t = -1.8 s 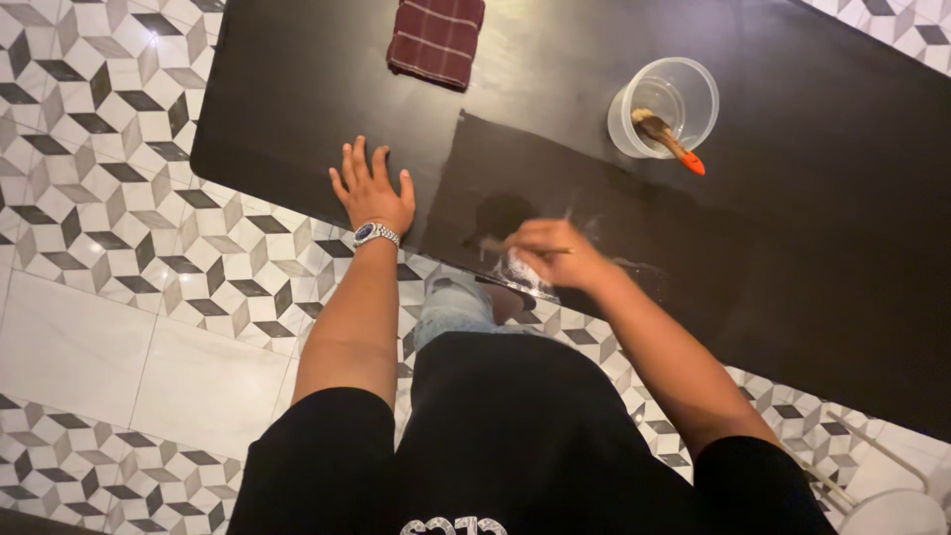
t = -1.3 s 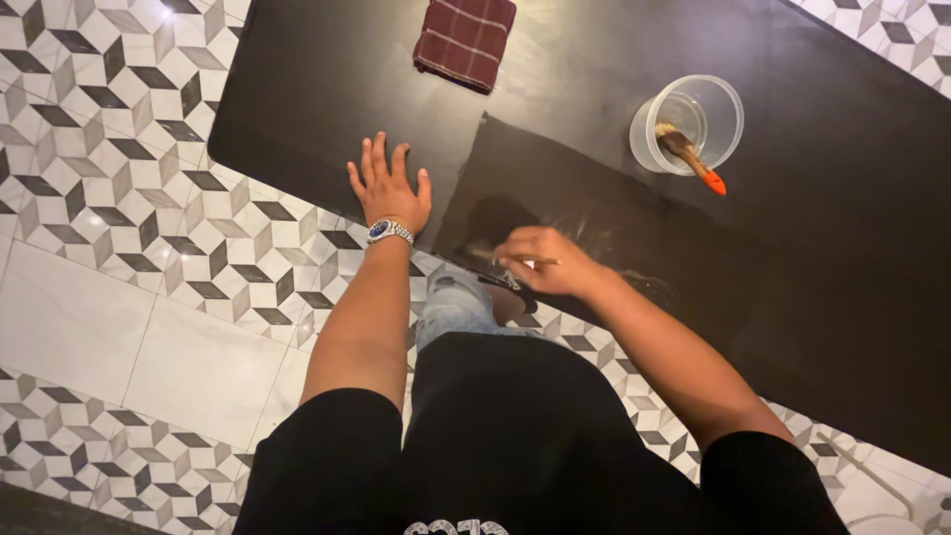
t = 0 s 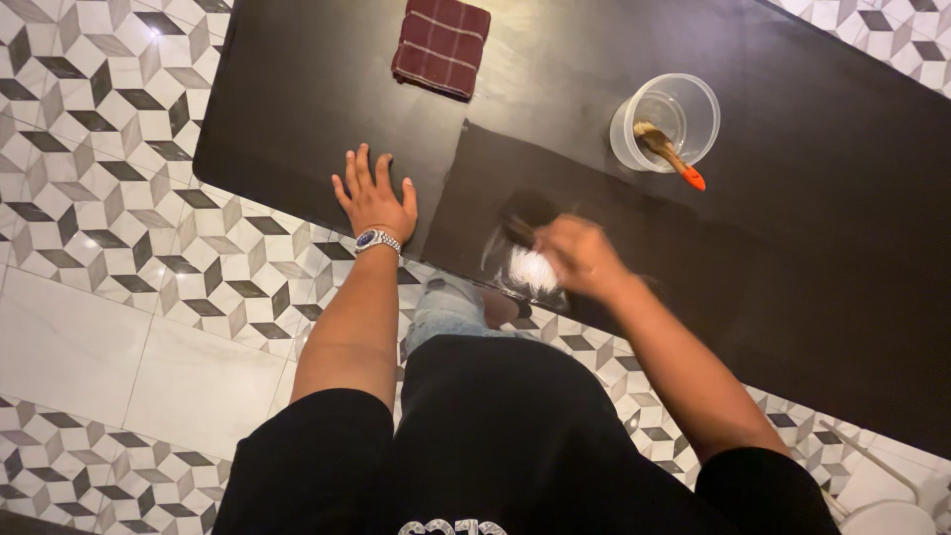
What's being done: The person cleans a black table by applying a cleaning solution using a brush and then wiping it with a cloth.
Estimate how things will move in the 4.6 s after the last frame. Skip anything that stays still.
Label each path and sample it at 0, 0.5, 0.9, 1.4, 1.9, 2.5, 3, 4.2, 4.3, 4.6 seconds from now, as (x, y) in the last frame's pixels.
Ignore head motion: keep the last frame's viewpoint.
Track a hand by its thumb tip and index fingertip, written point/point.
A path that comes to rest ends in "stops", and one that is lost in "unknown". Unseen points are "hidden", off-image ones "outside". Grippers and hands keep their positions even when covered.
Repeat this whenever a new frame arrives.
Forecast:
wooden-handled brush with black bristles: (544, 247) (550, 260) (570, 254) (596, 270) (607, 293) (556, 281) (528, 259) (486, 262) (494, 229) (525, 221)
right hand: (544, 245)/(540, 238) (553, 262)/(550, 255) (574, 265)/(571, 256) (598, 272)/(597, 262) (602, 295)/(600, 288) (551, 283)/(549, 277) (524, 264)/(524, 262) (493, 264)/(488, 258) (500, 239)/(495, 233) (522, 215)/(522, 208)

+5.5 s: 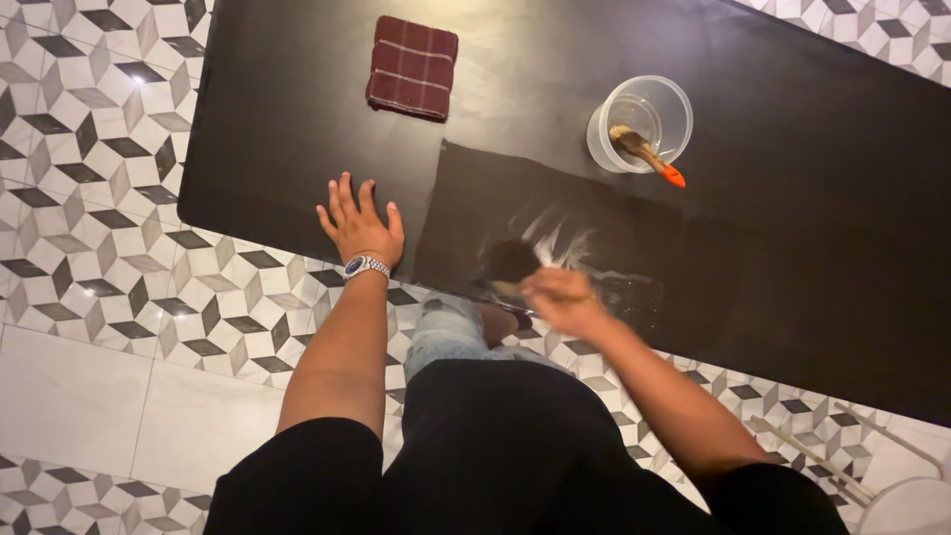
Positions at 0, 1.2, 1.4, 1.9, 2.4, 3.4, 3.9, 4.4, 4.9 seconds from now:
wooden-handled brush with black bristles: (532, 293) (511, 306) (536, 261) (469, 300) (565, 246) (484, 275) (545, 293) (604, 279) (543, 238)
right hand: (526, 293)/(522, 291) (504, 311)/(499, 303) (532, 257)/(532, 252) (471, 312)/(465, 297) (561, 244)/(562, 238) (480, 274)/(476, 270) (530, 286)/(530, 282) (593, 279)/(595, 272) (538, 236)/(539, 230)

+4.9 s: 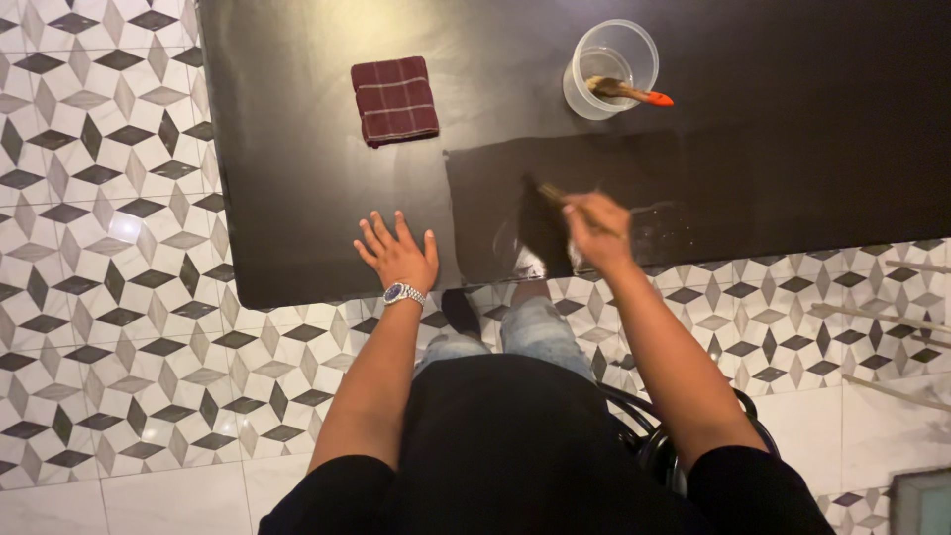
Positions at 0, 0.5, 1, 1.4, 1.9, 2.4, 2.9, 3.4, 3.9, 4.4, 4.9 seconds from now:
wooden-handled brush with black bristles: (571, 208) (577, 194) (516, 201) (480, 207) (465, 209) (539, 203) (576, 195) (603, 194) (541, 239) (560, 267) (530, 270)
left hand: (428, 234)/(396, 212) (427, 236)/(394, 213) (428, 236)/(396, 214) (427, 237)/(394, 215) (427, 237)/(394, 215) (427, 237)/(395, 214) (428, 237)/(395, 215) (430, 236)/(396, 214) (428, 236)/(394, 214) (450, 248)/(431, 224) (523, 279)/(522, 269)
right hand: (566, 208)/(564, 202) (574, 196)/(574, 186) (514, 206)/(510, 194) (478, 214)/(472, 202) (463, 216)/(457, 205) (535, 204)/(533, 193) (573, 197)/(572, 186) (600, 200)/(601, 189) (545, 244)/(545, 240) (553, 276)/(549, 267) (528, 284)/(528, 267)

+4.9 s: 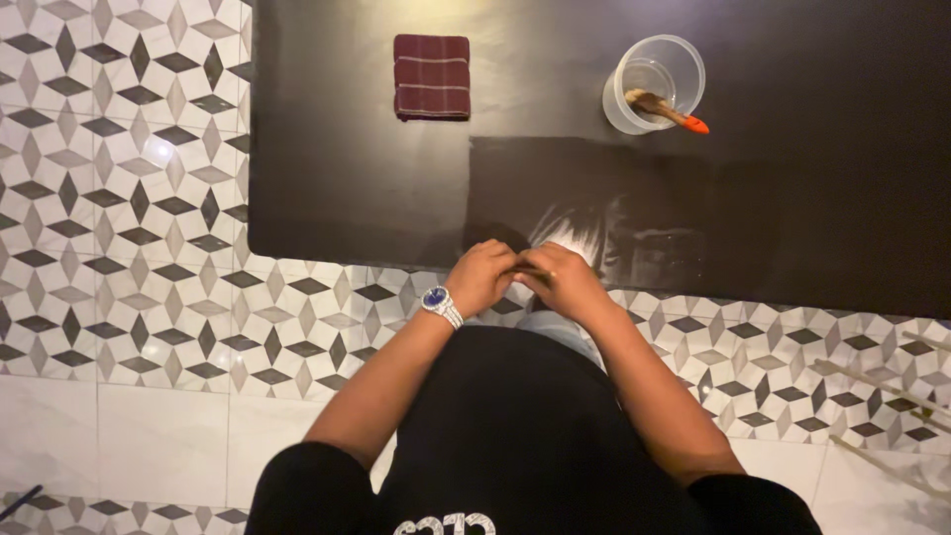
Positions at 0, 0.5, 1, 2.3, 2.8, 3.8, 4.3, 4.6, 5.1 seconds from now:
wooden-handled brush with black bristles: (523, 267) (519, 197) (509, 181) (533, 183) (540, 178) (465, 185) (469, 187) (471, 196) (508, 179)
left hand: (515, 275)/(516, 265) (522, 195)/(525, 188) (505, 190)/(512, 186) (533, 188)/(536, 182) (548, 181)/(549, 177) (473, 194)/(474, 182) (478, 203)/(482, 195) (481, 200)/(485, 192) (504, 177)/(515, 172)
right hand: (517, 281)/(520, 263) (627, 275)/(635, 256) (651, 275)/(657, 263) (650, 245)/(653, 236) (649, 251)/(651, 241) (652, 251)/(654, 240) (652, 252)/(655, 242) (651, 254)/(655, 245) (647, 259)/(652, 250)

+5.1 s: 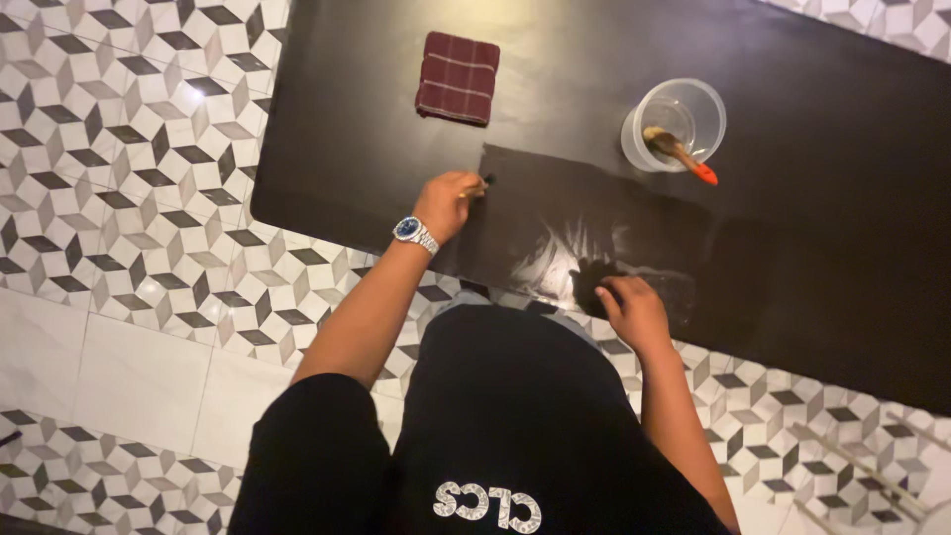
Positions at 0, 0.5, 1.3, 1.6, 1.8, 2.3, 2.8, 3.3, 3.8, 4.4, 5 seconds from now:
wooden-handled brush with black bristles: (473, 189) (492, 169) (486, 206) (499, 165) (490, 176) (497, 187) (544, 202) (571, 215) (568, 201) (579, 216) (592, 268)
left hand: (469, 186)/(480, 183) (493, 172)/(499, 169) (485, 212)/(494, 207) (504, 174)/(502, 171) (492, 176)/(496, 175) (496, 190)/(507, 181) (547, 205)/(554, 197) (575, 215)/(583, 211) (576, 214)/(576, 207) (576, 223)/(589, 211) (577, 270)/(588, 267)
right hand: (600, 290)/(607, 282) (596, 293)/(603, 285) (591, 292)/(597, 285) (588, 295)/(595, 287) (589, 294)/(595, 286) (585, 292)/(592, 284) (580, 293)/(586, 282) (581, 291)/(587, 279) (602, 280)/(609, 270) (604, 273)/(611, 265) (606, 269)/(611, 260)

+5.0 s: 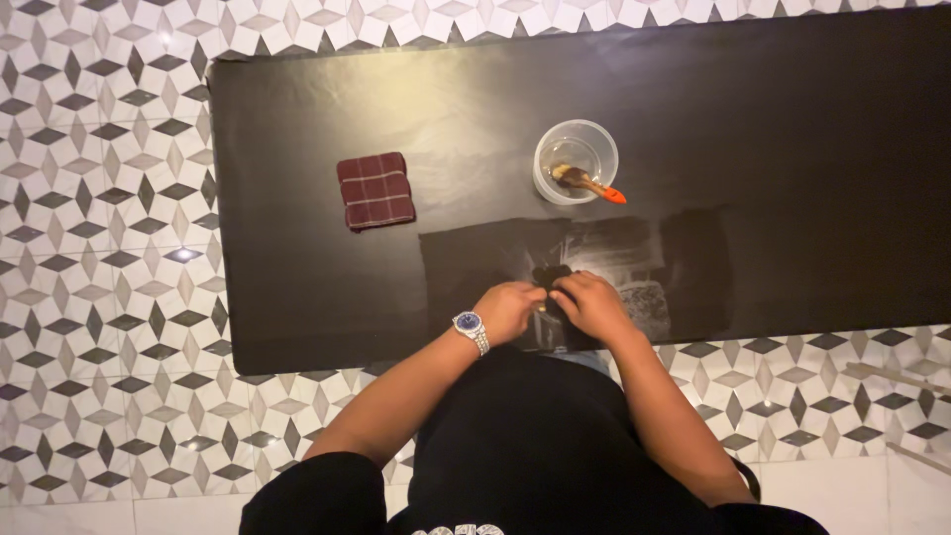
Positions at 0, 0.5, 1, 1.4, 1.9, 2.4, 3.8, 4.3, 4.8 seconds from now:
wooden-handled brush with black bristles: (539, 299) (526, 283) (523, 288) (534, 293) (535, 298) (540, 308) (614, 271) (649, 153) (608, 185)
left hand: (527, 305)/(535, 299) (528, 292)/(530, 286) (532, 297)/(536, 293) (528, 299)/(536, 299) (528, 298)/(533, 297) (438, 260)/(426, 241) (424, 276)/(406, 257) (421, 284)/(403, 268) (498, 251)/(482, 230)
right hand: (553, 295)/(555, 286) (550, 295)/(555, 287) (550, 293)/(554, 287) (548, 290)/(549, 282) (537, 305)/(545, 299) (530, 310)/(534, 306) (602, 265)/(601, 271) (636, 147)/(629, 157) (569, 205)/(585, 205)

